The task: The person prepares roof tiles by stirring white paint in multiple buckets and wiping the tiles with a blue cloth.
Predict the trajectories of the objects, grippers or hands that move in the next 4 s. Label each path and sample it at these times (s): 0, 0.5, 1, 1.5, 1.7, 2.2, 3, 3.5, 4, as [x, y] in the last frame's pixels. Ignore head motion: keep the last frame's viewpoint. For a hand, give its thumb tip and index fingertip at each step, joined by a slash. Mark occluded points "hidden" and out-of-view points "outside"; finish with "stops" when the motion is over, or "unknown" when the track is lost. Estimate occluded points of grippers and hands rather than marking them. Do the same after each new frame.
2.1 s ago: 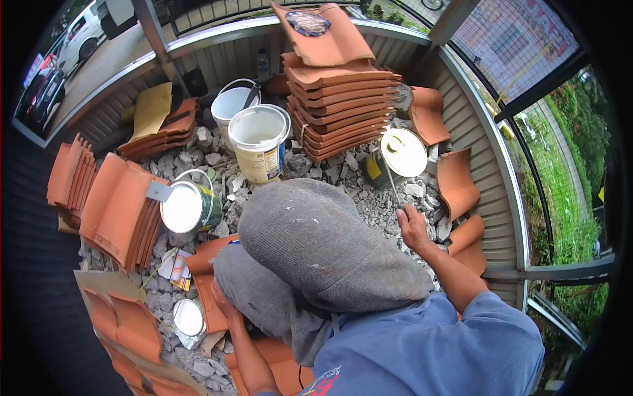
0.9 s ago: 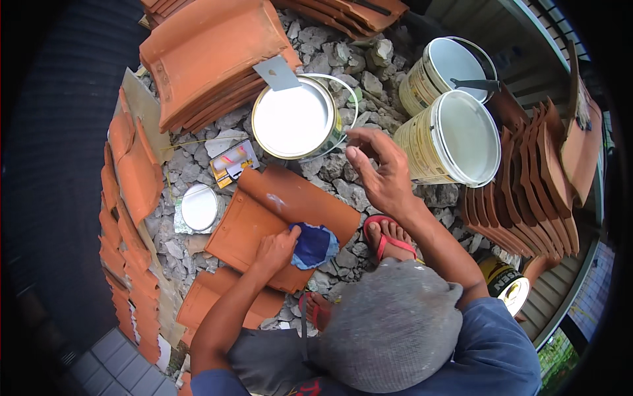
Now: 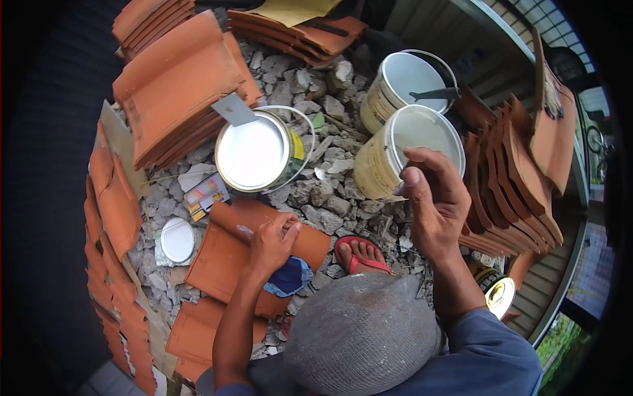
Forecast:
flat metal stirring blade: [234, 110] [234, 110] [234, 110] [234, 103] [221, 129] [204, 131] [309, 91] [323, 110] [320, 116]
white plastic bucket with yellow and blue label: [410, 151] [410, 151] [410, 151] [410, 151] [410, 151] [410, 151] [404, 164] [399, 164] [357, 166]
left hand: [295, 223]/[291, 218] [312, 228]/[307, 223] [317, 213]/[312, 212] [265, 171]/[263, 188] [324, 196]/[321, 202] [399, 169]/[377, 155] [450, 197]/[448, 197] [417, 193]/[417, 208] [331, 193]/[321, 185]
right hand: [410, 171]/[406, 153] [379, 181]/[377, 166] [351, 186]/[344, 158] [237, 102]/[242, 79] [232, 122]/[223, 112] [203, 102]/[195, 90] [362, 48]/[363, 44] [397, 82]/[391, 65] [419, 101]/[411, 79]

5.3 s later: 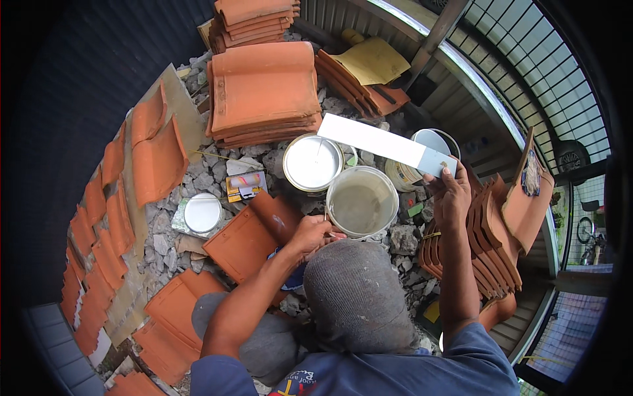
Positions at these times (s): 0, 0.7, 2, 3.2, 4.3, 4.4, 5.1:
flat metal stirring blade: [387, 145] [378, 149] [356, 212] [390, 201] [430, 185] stops
white plastic bucket with yellow and blue label: [362, 202] [362, 202] [366, 200] [373, 198] [409, 201] [410, 201] [418, 198]
left hand: [332, 226]/[341, 224] [334, 226]/[342, 223] [336, 225]/[343, 216] [322, 228]/[319, 219] [368, 233]/[369, 196] [371, 232]/[374, 195] [370, 198]/[370, 218]
right hand: [447, 168]/[448, 156] [436, 163]/[437, 151] [377, 226]/[371, 217] [413, 189]/[417, 181] [422, 239]/[421, 216] [424, 237]/[422, 215] [443, 250]/[463, 222]

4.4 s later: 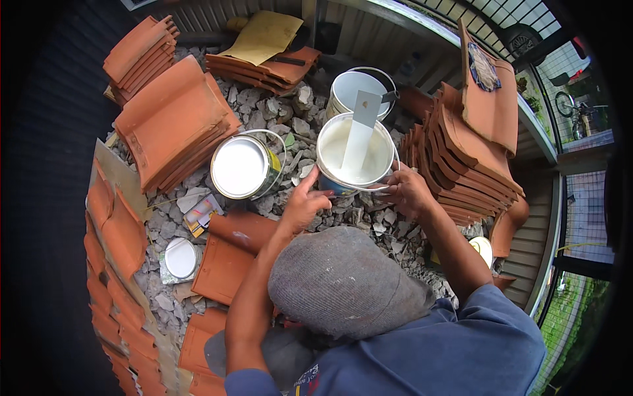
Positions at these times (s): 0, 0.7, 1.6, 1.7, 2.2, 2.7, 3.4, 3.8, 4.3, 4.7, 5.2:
left hand: [328, 206]/[317, 166] [300, 178]/[314, 195] [309, 199]/[314, 189] [312, 204]/[314, 193] [310, 203]/[310, 196] [291, 189]/[297, 190] [302, 209]/[298, 211] [260, 227]/[268, 230] [191, 214]/[221, 220] [179, 215]/[197, 216] [224, 204]/[234, 204]
right hand: [390, 185]/[379, 161] [404, 199]/[419, 154] [325, 239]/[326, 174] [322, 242]/[321, 178] [333, 227]/[334, 140] [337, 215]/[355, 139] [299, 197]/[293, 153] [293, 179]/[283, 158] [273, 140]/[281, 130] [230, 145]/[230, 148] [235, 130]/[240, 138]

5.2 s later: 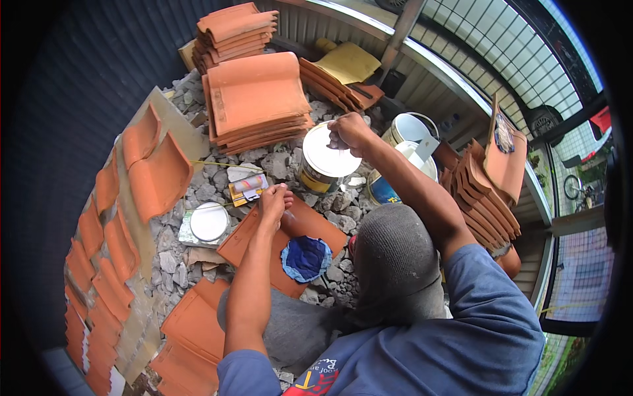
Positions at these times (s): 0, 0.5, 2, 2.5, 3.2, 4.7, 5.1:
open green and yellow can of white paint: [328, 158] [358, 146] [391, 159] [390, 157] [389, 156] [393, 157] [395, 155]
left hand: [280, 183]/[287, 187] [309, 174]/[317, 176] [337, 177]/[333, 177] [330, 174]/[330, 172] [328, 174]/[328, 169] [335, 176]/[335, 167] [330, 177]/[335, 168]
right hand: [325, 123]/[329, 129] [365, 96]/[364, 101] [424, 102]/[421, 105] stops

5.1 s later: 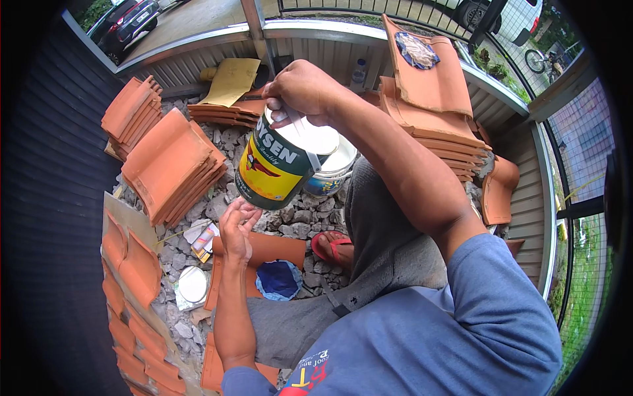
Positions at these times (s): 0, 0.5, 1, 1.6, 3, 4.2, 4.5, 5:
open green and yellow can of white paint: [283, 156] [273, 156] [266, 150] [279, 149] [279, 151] [250, 166] [240, 182] [237, 192]
left hand: [240, 211]/[246, 197] [240, 208]/[247, 193] [243, 203]/[252, 189] [233, 196]/[239, 181] [229, 196]/[237, 177] [254, 220]/[258, 210] [223, 268]/[214, 259] [235, 291]/[225, 280]
right hand: [264, 90]/[261, 100] [236, 84]/[237, 99] [224, 88]/[219, 99] [267, 78]/[261, 84] [284, 76]/[277, 82] [206, 125]/[206, 135] [207, 161]/[214, 166] [225, 184]/[230, 183]

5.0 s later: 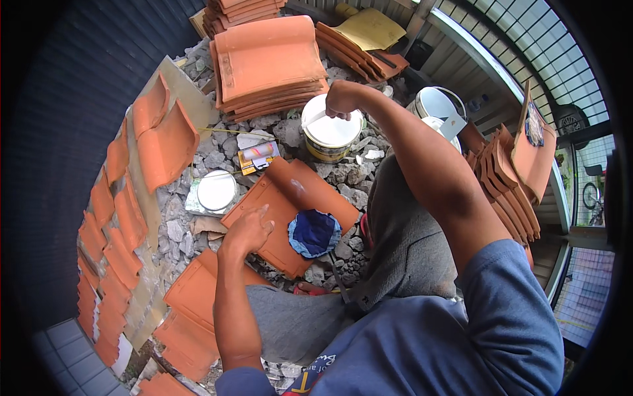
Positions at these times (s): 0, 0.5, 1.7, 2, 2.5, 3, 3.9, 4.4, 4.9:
flat metal stirring blade: [450, 129] [450, 129] [430, 146] [444, 145] [435, 142] [430, 147] [412, 133] [430, 151] [438, 129]
left hand: [272, 223]/[264, 205] [284, 218]/[278, 200] [220, 203]/[215, 190] [241, 198]/[237, 177] [240, 194]/[236, 174] [235, 195]/[231, 178] [230, 191]/[227, 176] [250, 179]/[249, 165] [265, 180]/[262, 167]
right hand: [329, 114]/[332, 117] [349, 149]/[343, 148] [442, 145]/[441, 139] [460, 144]/[460, 139] [452, 144]/[451, 134] [450, 144]/[448, 141] [435, 140]/[437, 138] [460, 170]/[469, 162] [483, 301]/[490, 286]

